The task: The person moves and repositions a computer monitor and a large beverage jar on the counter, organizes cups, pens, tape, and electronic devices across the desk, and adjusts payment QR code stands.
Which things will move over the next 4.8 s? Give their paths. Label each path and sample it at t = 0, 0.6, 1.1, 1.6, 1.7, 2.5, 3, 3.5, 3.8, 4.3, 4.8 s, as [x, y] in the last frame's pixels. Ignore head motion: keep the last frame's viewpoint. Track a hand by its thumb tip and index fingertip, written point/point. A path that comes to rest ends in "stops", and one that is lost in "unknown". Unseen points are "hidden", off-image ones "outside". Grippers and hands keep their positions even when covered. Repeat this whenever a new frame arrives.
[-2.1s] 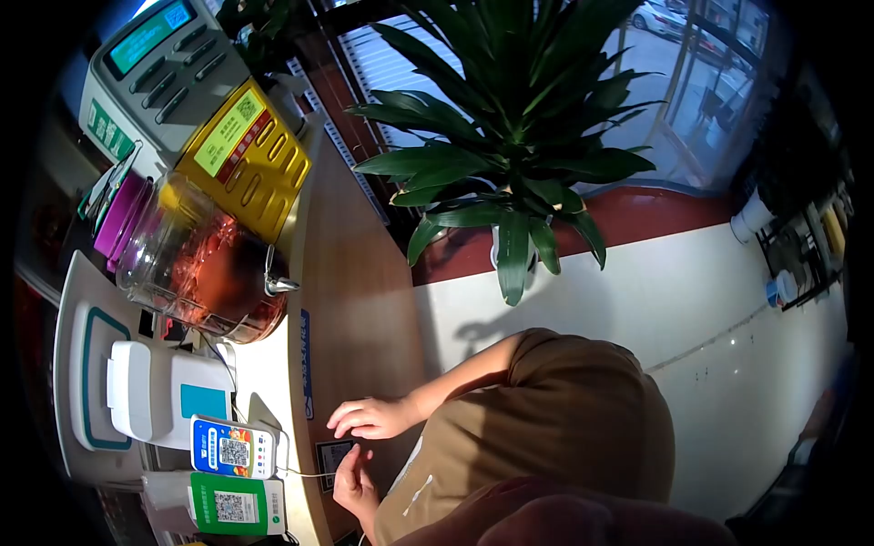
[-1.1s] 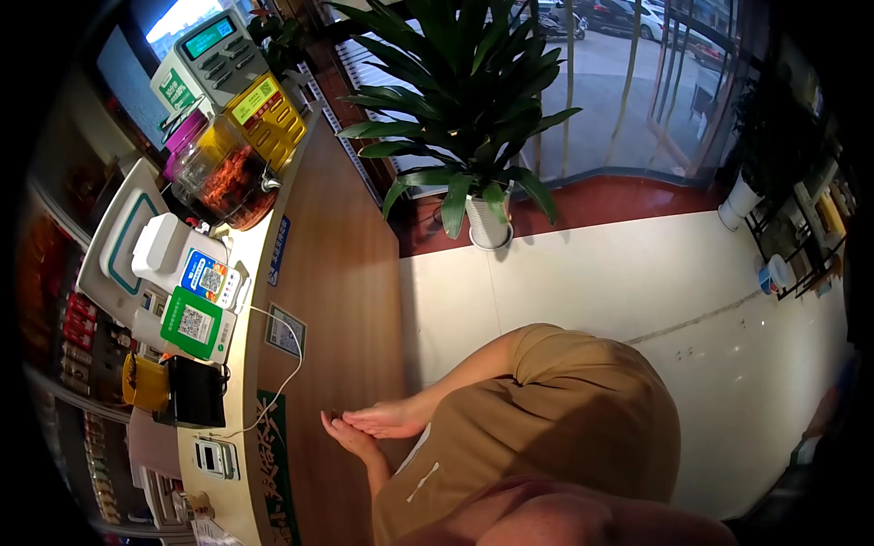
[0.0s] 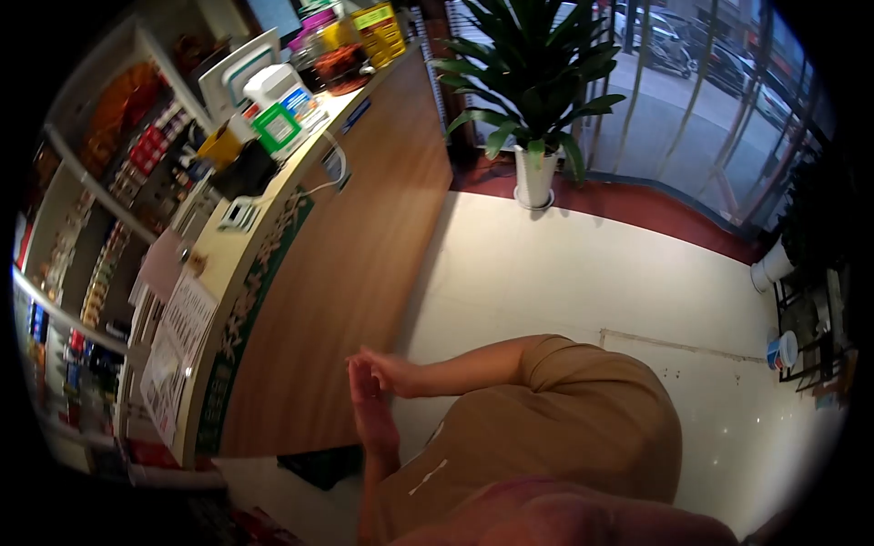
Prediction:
left hand: [354, 402]/[355, 365] [271, 527]/[255, 515] outside outside outside [188, 479]/[190, 481] [170, 417]/[172, 419] [190, 309]/[194, 307] [200, 291]/[205, 292] [233, 217]/[238, 217] [263, 112]/[269, 110]
right hand: [362, 353]/[350, 362] [266, 519]/[269, 534] [225, 493]/[228, 495] [226, 435]/[229, 430] [228, 430]/[230, 428] [252, 423]/[252, 422] [226, 418]/[224, 420] [200, 401]/[208, 407] [201, 403]/[209, 408] [194, 397]/[198, 409] [197, 238]/[200, 235]

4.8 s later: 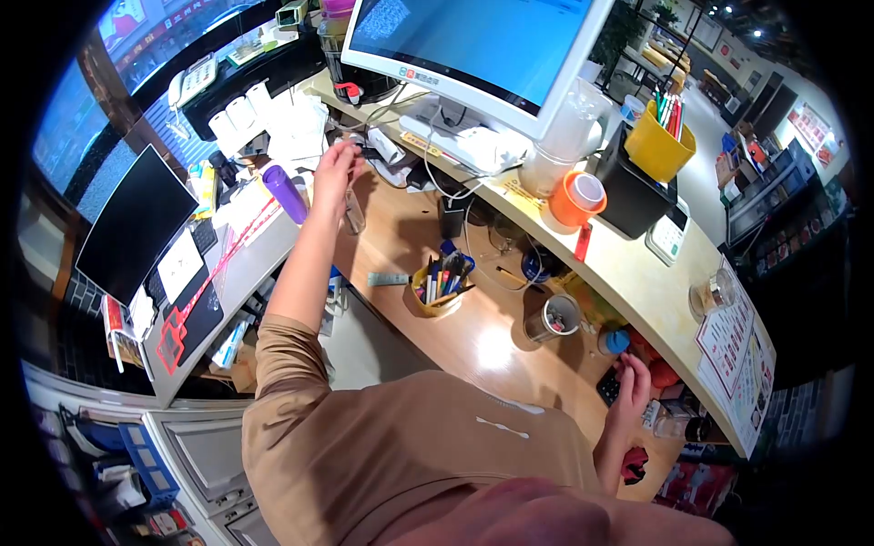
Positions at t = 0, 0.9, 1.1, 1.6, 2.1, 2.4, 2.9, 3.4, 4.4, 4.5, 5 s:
white computer monitor: [471, 48] [442, 54] [435, 47] [417, 54] [434, 61] [438, 44] [451, 27] [461, 22] [454, 32] [447, 21] [447, 21]
long white remote control: hidden hidden hidden hidden [296, 16] [296, 16] [288, 13] [295, 11] [260, 17] [257, 18] hidden
left hand: [350, 148]/[354, 141] [349, 35]/[362, 49] [345, 38]/[355, 55] [325, 36]/[334, 50] [328, 39]/[337, 51] [327, 40]/[338, 50] [303, 36]/[305, 26] [311, 20]/[317, 16] [265, 27]/[267, 8] [276, 20]/[267, 11] [327, 37]/[339, 46]
right hand: [628, 369]/[629, 357] [564, 94]/[545, 102] [561, 91]/[547, 101] [528, 89]/[517, 92] [545, 98]/[533, 95] [542, 98]/[536, 93] [550, 102]/[549, 102] [554, 108]/[552, 108] [550, 114]/[560, 111] [458, 121]/[498, 111] [357, 68]/[375, 75]

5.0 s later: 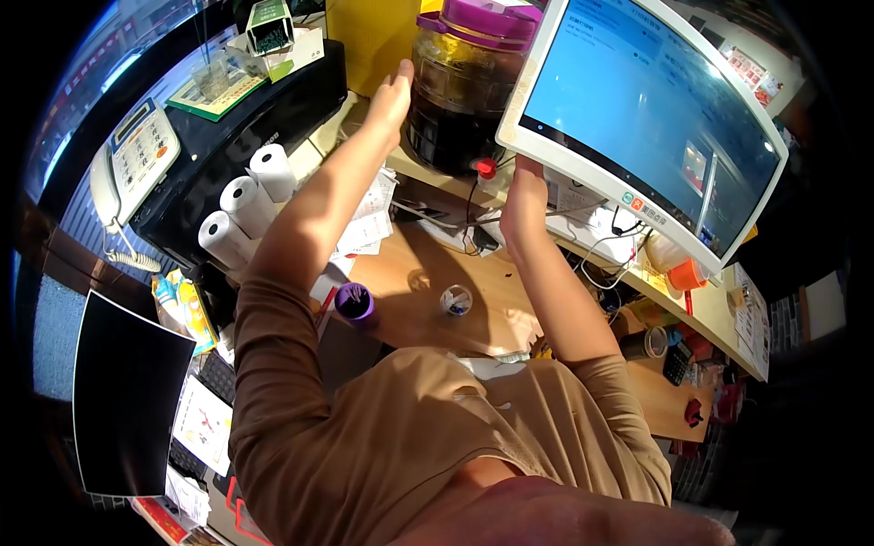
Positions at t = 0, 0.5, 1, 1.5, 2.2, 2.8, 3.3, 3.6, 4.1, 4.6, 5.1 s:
jar of dark drink with purple lid and red tap: [462, 89] [464, 81] [439, 97] [414, 114] [409, 158] [692, 438] [744, 445] [734, 424] [716, 419] stops
left hand: [401, 63]/[397, 75] [402, 62]/[422, 66] [356, 76]/[384, 70] [316, 96]/[352, 82] [286, 134]/[299, 100] [532, 338]/[593, 303] [709, 400]/[714, 364] [713, 361]/[711, 363] [703, 384]/[703, 386] [694, 377]/[694, 380] [735, 380]/[733, 367]
right hand: [522, 146]/[518, 146] [538, 84]/[524, 85] [507, 115]/[499, 126] [500, 135]/[465, 132] [465, 231]/[495, 179] [597, 457]/[684, 407] [678, 457]/[720, 440] [679, 450]/[711, 452] [677, 444]/[700, 442] [678, 435]/[696, 430] [685, 436]/[699, 428]

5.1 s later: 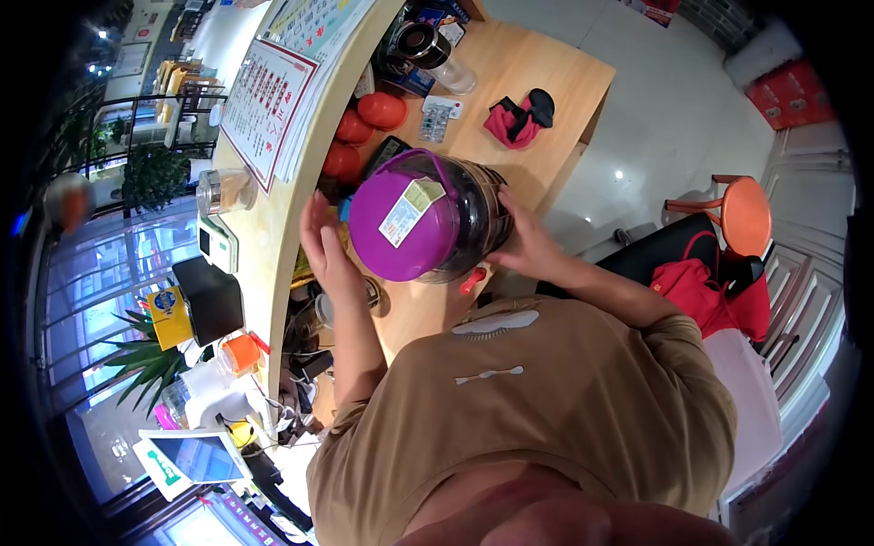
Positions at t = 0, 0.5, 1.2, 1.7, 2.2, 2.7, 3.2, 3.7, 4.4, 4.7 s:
jar of dark drink with purple lid and red tap: [430, 218] [447, 221] [443, 228] [442, 229] [438, 228] [439, 233] [417, 239] [435, 235] [461, 230] [466, 228]
left hand: [324, 224]/[316, 201] [428, 273]/[438, 182] [436, 280]/[429, 191] [441, 256]/[407, 179] [439, 250]/[395, 171] [415, 276]/[427, 195] [438, 255]/[413, 197] [440, 275]/[448, 220] [446, 264]/[418, 182] [439, 265]/[429, 188]
right hand: [492, 256]/[502, 194] [461, 246]/[464, 176] [458, 240]/[459, 170] [457, 243]/[446, 164] [455, 250]/[448, 166] [455, 253]/[449, 164] [454, 250]/[448, 161] [422, 289]/[399, 203] [454, 257]/[452, 165] [453, 264]/[454, 164]

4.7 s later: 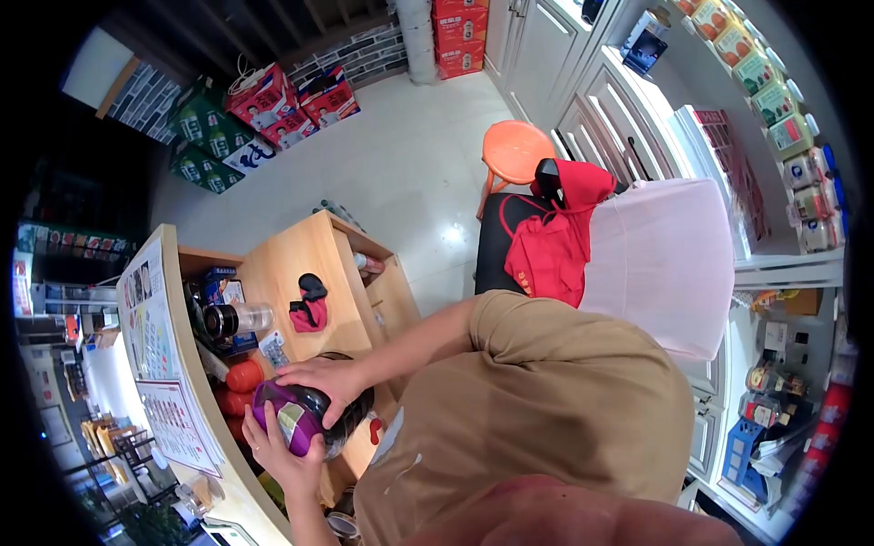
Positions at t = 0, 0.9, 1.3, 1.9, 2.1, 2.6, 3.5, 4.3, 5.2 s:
jar of dark drink with purple lid and red tap: [314, 405] [299, 420] [300, 424] [301, 426] [306, 416] [300, 424] [300, 395] [271, 66] [166, 78]
left hand: [318, 437]/[267, 405] [318, 448]/[254, 418] [306, 477]/[281, 424] [317, 468]/[286, 408] [315, 447]/[255, 405] [285, 445]/[237, 427] [282, 434]/[277, 415] [203, 110]/[221, 92] [136, 109]/[141, 99]

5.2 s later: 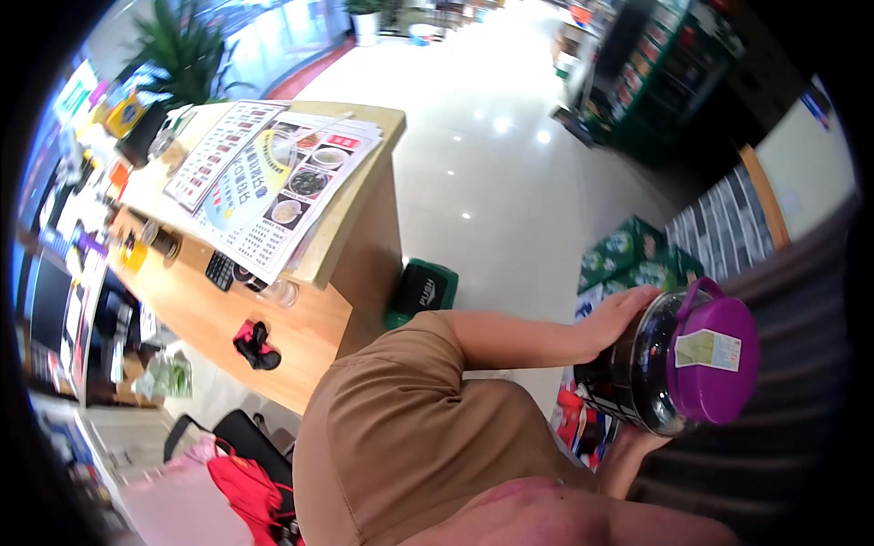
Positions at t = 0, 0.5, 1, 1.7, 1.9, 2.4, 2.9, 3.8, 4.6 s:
jar of dark drink with purple lid and red tap: [669, 358] [618, 137] [503, 38] [316, 21] [268, 34] [184, 57] [144, 84] [135, 95] [130, 109]
left hand: [649, 283]/[668, 294] [572, 104]/[578, 110] [464, 26]/[474, 32] [297, 20]/[297, 23] [248, 36]/[250, 37] [170, 62]/[172, 62] [136, 88]/[137, 89] [126, 99]/[127, 102] [128, 118]/[121, 121]
right hand: [689, 407]/[684, 377] [646, 163]/[636, 155] [531, 46]/[520, 47] [334, 18]/[325, 24] [284, 29]/[277, 36] [193, 52]/[187, 60] [148, 80]/[145, 87] [139, 88]/[134, 95] [134, 90]/[129, 98]

